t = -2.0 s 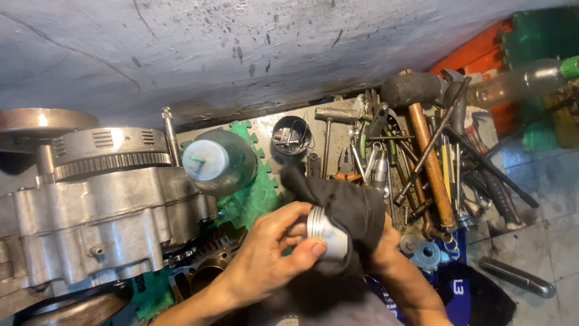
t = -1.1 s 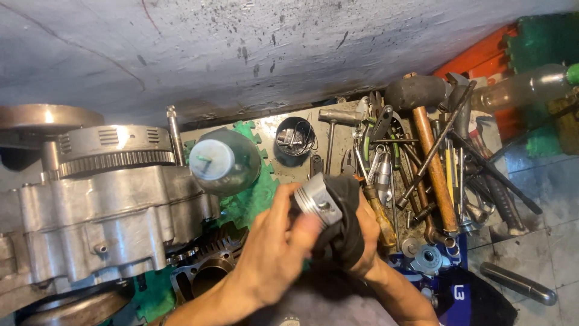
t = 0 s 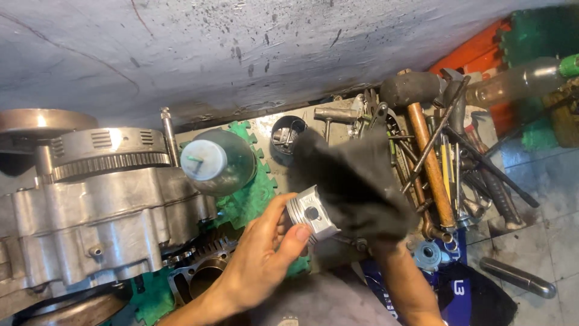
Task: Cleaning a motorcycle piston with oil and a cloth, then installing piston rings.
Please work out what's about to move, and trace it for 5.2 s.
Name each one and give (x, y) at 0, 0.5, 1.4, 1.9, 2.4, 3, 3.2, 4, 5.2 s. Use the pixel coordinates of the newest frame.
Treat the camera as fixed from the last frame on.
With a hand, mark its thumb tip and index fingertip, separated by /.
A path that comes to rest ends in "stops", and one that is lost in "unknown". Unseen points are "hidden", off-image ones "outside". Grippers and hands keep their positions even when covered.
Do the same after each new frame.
silver motorcycle piston: (312, 214) (324, 226) (332, 251) (331, 238) (318, 241) (322, 226) (326, 234) (311, 217) hidden
dark grey cloth: (357, 186) (342, 192) (357, 258) (345, 217) (343, 204) (346, 224) (357, 241) (336, 210) (322, 219)
left hand: (310, 231)/(306, 203) (329, 248)/(313, 211) (332, 278)/(315, 213) (317, 260)/(320, 243) (321, 282)/(303, 216) (322, 253)/(307, 205) (329, 262)/(305, 205) (324, 244)/(296, 189) (288, 235)/(301, 190)
right hand: (365, 172)/(355, 160) (391, 189)/(364, 169) (355, 271)/(359, 259) (338, 229)/(333, 199) (349, 225)/(353, 197) (338, 225)/(329, 238) (339, 251)/(335, 238) (325, 239)/(326, 186) (322, 291)/(304, 266)

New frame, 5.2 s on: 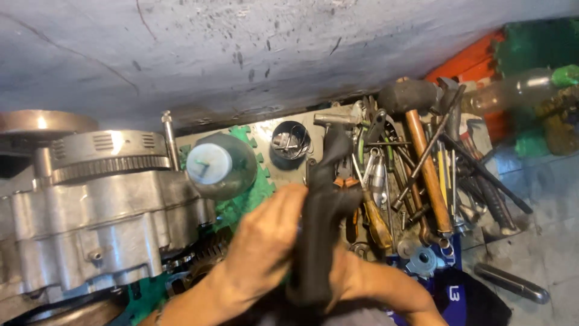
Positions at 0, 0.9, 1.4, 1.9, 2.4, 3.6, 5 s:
silver motorcycle piston: hidden (304, 271) (318, 266) (339, 254) (323, 244) (292, 217) (308, 219)
dark grey cloth: (321, 222) (444, 150) (329, 220) (351, 223) (333, 229) (318, 184) (414, 201)
left hand: (288, 237)/(302, 192) (328, 276)/(316, 230) (349, 294)/(354, 236) (344, 266)/(336, 255) (320, 269)/(312, 221) (309, 237)/(283, 188) (312, 256)/(296, 187)
right hand: (321, 293)/(303, 269) (335, 270)/(317, 254) (339, 254)/(338, 224) (341, 239)/(344, 216) (325, 248)/(317, 212) (326, 212)/(311, 191) (399, 195)/(408, 183)

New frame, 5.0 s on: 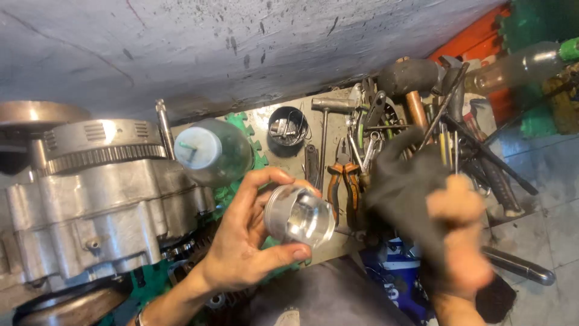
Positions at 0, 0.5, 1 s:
silver motorcycle piston: (299, 216) (307, 241) (292, 231)
dark grey cloth: (407, 195) (351, 227) (365, 211)
left hand: (303, 253)/(287, 184) (313, 281)/(305, 208) (291, 247)/(290, 208)
right hand: (393, 189)/(400, 176) (335, 262)/(334, 258) (379, 220)/(384, 215)

